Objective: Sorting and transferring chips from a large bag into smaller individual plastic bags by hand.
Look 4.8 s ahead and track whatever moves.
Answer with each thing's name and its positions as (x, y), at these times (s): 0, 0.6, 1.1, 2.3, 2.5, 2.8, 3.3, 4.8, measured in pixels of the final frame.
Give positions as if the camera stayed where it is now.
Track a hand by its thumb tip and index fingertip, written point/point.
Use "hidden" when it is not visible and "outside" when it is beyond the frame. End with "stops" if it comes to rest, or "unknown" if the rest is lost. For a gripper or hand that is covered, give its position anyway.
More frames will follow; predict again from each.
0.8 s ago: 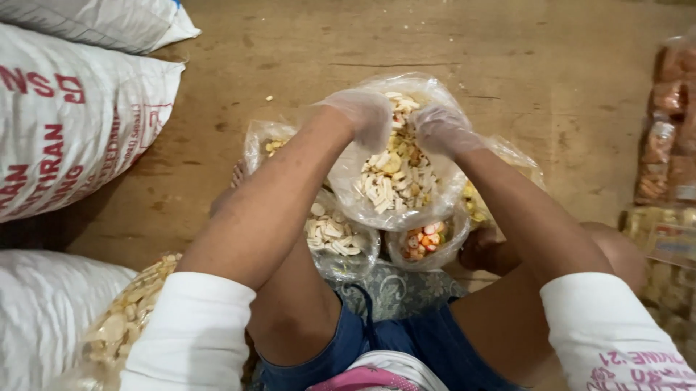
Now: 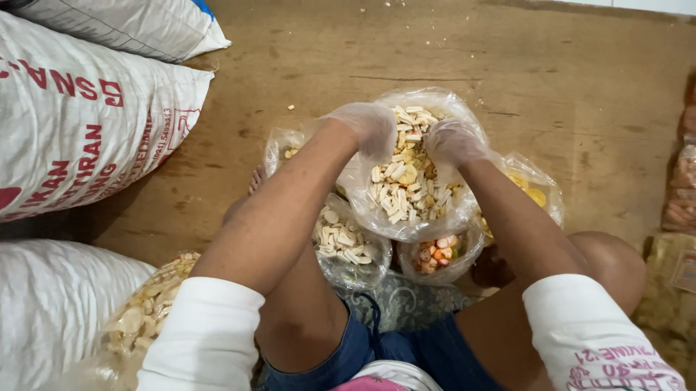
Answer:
small clear plastic bag of chips: (387, 152) (393, 146) (379, 150) (392, 162) (399, 163) (398, 168) (395, 167) (369, 155)
left hand: (378, 164)/(372, 142) (385, 151)/(381, 137) (374, 159)/(370, 131) (376, 164)/(372, 150) (388, 175)/(383, 160) (385, 179)/(383, 165) (384, 177)/(381, 161) (368, 167)/(361, 139)
right hand: (436, 134)/(438, 126) (429, 142)/(431, 136) (458, 220)/(455, 225) (413, 181)/(405, 181) (395, 147)/(397, 154) (402, 159)/(398, 159) (416, 168)/(410, 160) (504, 175)/(499, 165)

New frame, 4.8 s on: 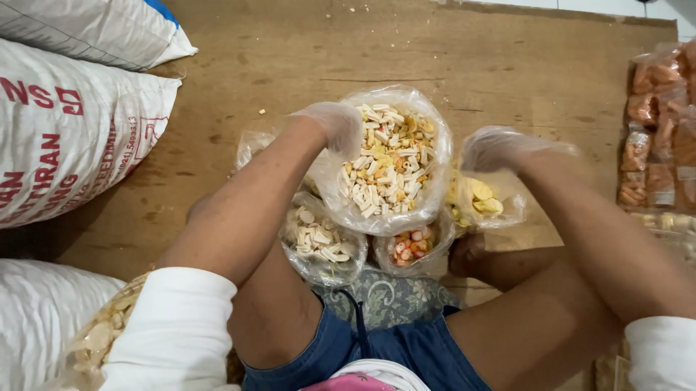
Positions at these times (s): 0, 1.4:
small clear plastic bag of chips: (350, 152) (351, 171)
left hand: (350, 163)/(342, 136) (344, 181)/(337, 169)
right hand: (481, 167)/(477, 158) (351, 157)/(355, 155)

